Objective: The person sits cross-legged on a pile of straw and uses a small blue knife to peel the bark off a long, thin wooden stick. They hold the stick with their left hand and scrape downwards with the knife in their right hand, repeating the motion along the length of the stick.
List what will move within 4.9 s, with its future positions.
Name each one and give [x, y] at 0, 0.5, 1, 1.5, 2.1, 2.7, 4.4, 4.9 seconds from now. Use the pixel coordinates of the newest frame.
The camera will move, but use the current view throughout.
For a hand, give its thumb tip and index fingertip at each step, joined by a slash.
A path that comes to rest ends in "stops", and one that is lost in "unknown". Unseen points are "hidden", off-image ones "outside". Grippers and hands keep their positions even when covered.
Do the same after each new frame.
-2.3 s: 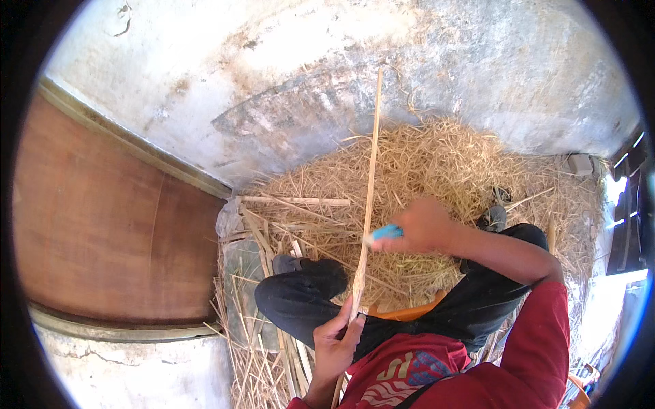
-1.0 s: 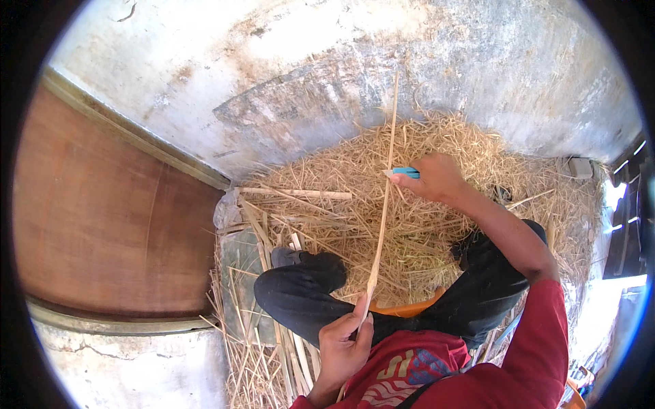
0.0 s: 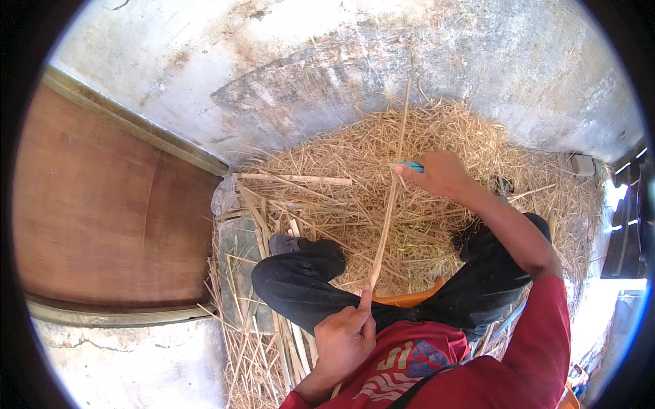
long thin wooden stick: [385, 233] [373, 223] [372, 228] [378, 235] [369, 235] [397, 244] [409, 205] [406, 198]
small blue knife: [409, 167] [391, 205] [393, 207] [401, 182] [383, 239] [437, 131] [471, 107] [420, 211]
left hand: [366, 315]/[368, 288] [363, 300]/[367, 281] [360, 311]/[361, 290] [363, 323]/[366, 303] [359, 321]/[359, 302] [368, 321]/[373, 302] [381, 287]/[385, 297] [395, 260]/[408, 246]
right hand: [381, 228]/[416, 222] [387, 208]/[418, 197] [383, 223]/[415, 211] [392, 181]/[426, 189] [379, 240]/[410, 231] [400, 162]/[431, 172] [463, 107]/[473, 121] [415, 229]/[443, 207]

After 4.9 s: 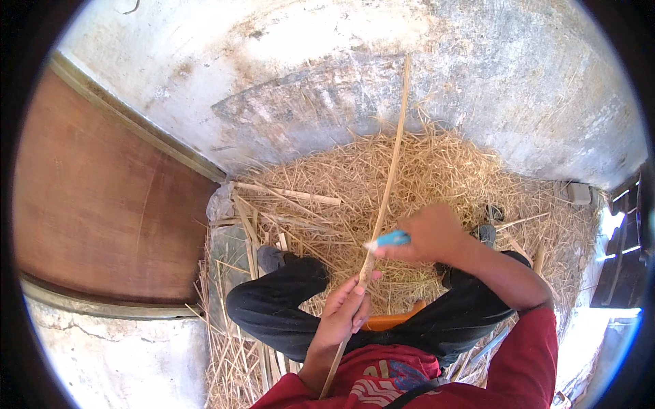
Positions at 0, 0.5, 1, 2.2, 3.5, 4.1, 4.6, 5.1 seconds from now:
long thin wooden stick: [378, 227] [357, 233] [363, 238] [365, 241] [383, 263] [348, 254] [361, 241] [365, 242]
small blue knife: [390, 240] [366, 262] [386, 190] [395, 184] [440, 132] [382, 256] [374, 246] [399, 179]
left hand: [360, 286]/[376, 273] [352, 295]/[353, 275] [352, 301]/[352, 280] [351, 302]/[357, 284] [349, 355]/[349, 337] [339, 321]/[335, 302] [350, 319]/[347, 299] [347, 331]/[343, 310]
right hand: [382, 258]/[415, 238] [364, 265]/[398, 247] [361, 252]/[397, 236] [363, 248]/[400, 236] [430, 135]/[452, 138] [377, 266]/[411, 249] [364, 275]/[394, 256] [388, 183]/[419, 180]

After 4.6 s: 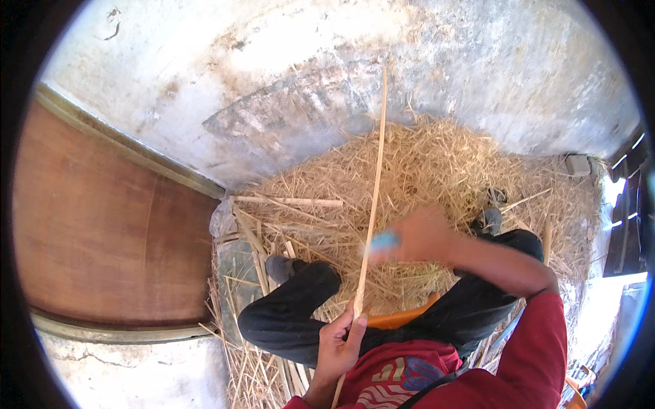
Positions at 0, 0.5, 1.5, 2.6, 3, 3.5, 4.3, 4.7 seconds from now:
long thin wooden stick: [368, 239] [372, 240] [377, 244] [381, 246] [393, 257] [355, 268] [366, 252] [366, 251]
small blue knife: [382, 242] [399, 172] [403, 186] [408, 174] [432, 133] [401, 202] [382, 249] [385, 235]
left hand: [366, 319]/[360, 299] [365, 332]/[358, 311] [368, 315]/[360, 291] [370, 336]/[363, 313] [369, 359]/[363, 333] [354, 340]/[346, 318] [361, 327]/[357, 306] [361, 336]/[357, 313]
right hand: [375, 273]/[403, 250] [389, 177]/[419, 171] [386, 214]/[418, 206] [398, 190]/[425, 189] [420, 138]/[445, 145] [392, 214]/[425, 210] [379, 241]/[405, 223] [379, 233]/[406, 222]

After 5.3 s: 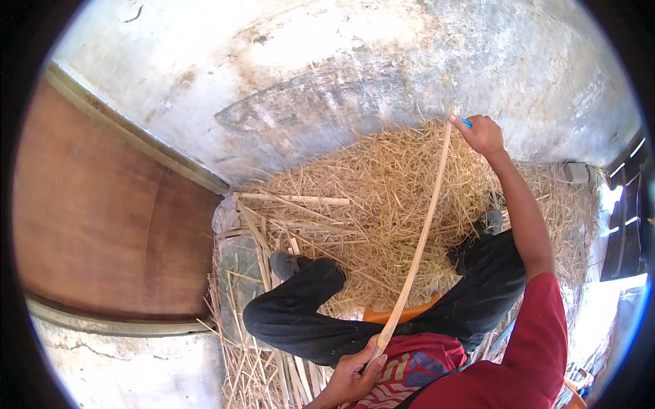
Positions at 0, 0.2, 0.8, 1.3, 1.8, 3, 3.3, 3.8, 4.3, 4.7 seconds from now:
long thin wooden stick: [417, 261] [421, 263] [370, 248] [380, 234] [394, 244] [380, 252] [374, 239] [377, 247] [369, 246] [373, 249]
small blue knife: [465, 122] [471, 117] [419, 184] [393, 243] [418, 168] [466, 128] [387, 249] [394, 220] [384, 250] [390, 239]
left hand: [382, 358]/[376, 337] [384, 363]/[379, 340] [360, 320]/[357, 299] [367, 313]/[370, 292] [379, 324]/[376, 302] [362, 338]/[360, 319] [361, 314]/[358, 292] [367, 326]/[362, 305] [362, 318]/[357, 294] [362, 320]/[360, 299]
right hand: [448, 121]/[471, 139] [456, 114]/[477, 130] [414, 196]/[436, 191] [389, 240]/[414, 226] [403, 184]/[427, 181] [451, 127]/[473, 148] [383, 258]/[411, 239] [385, 238]/[412, 225] [377, 256]/[408, 238] [382, 258]/[409, 239]

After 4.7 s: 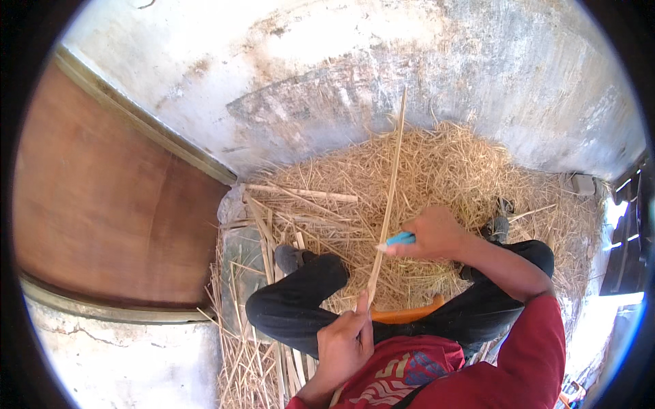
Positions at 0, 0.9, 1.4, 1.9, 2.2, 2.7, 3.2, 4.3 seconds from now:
long thin wooden stick: [381, 249] [416, 260] [393, 231] [389, 233] [413, 246] [396, 241] [386, 240] [426, 261]
small blue knife: [398, 240] [408, 219] [413, 207] [398, 248] [452, 136] [417, 198] [398, 255] [503, 121]
left hand: [366, 319]/[366, 299] [378, 349]/[377, 329] [378, 308]/[373, 286] [373, 315]/[369, 292] [383, 322]/[382, 299] [377, 325]/[376, 302] [370, 320]/[369, 297] [372, 361]/[373, 346]
right hand: [390, 258]/[416, 241] [488, 117]/[502, 144] [402, 233]/[429, 221] [396, 256]/[423, 234] [410, 179]/[440, 186] [404, 222]/[432, 220] [394, 254]/[424, 237] [487, 111]/[503, 133]

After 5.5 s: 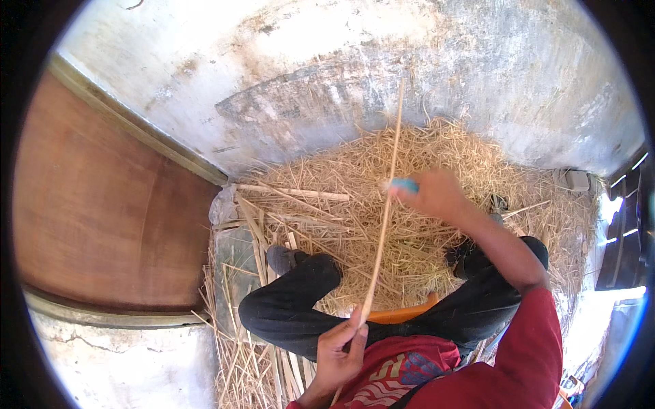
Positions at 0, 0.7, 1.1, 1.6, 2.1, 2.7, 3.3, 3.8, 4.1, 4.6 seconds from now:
long thin wooden stick: [381, 247] [392, 248] [368, 247] [402, 258] [380, 231] [377, 240] [376, 240] [382, 246] stops
small blue knife: [402, 185] [423, 153] [385, 232] [444, 129] [395, 248] [398, 202] [394, 220] [407, 194] [400, 231] [398, 220]
left hand: [362, 327]/[359, 305] [369, 335]/[366, 313] [357, 326]/[354, 306] [369, 353]/[369, 333] [360, 311]/[363, 289] [361, 312]/[363, 290] [364, 320]/[361, 298] [367, 331]/[363, 310] [366, 328]/[363, 310] [363, 337]/[361, 320]
right hand: [381, 230]/[412, 222] [371, 240]/[405, 229] [378, 233]/[408, 219] [427, 123]/[452, 145] [390, 256]/[416, 240] [385, 213]/[419, 214] [387, 239]/[418, 216] [394, 201]/[423, 201] [391, 255]/[418, 236] [390, 232]/[411, 218]

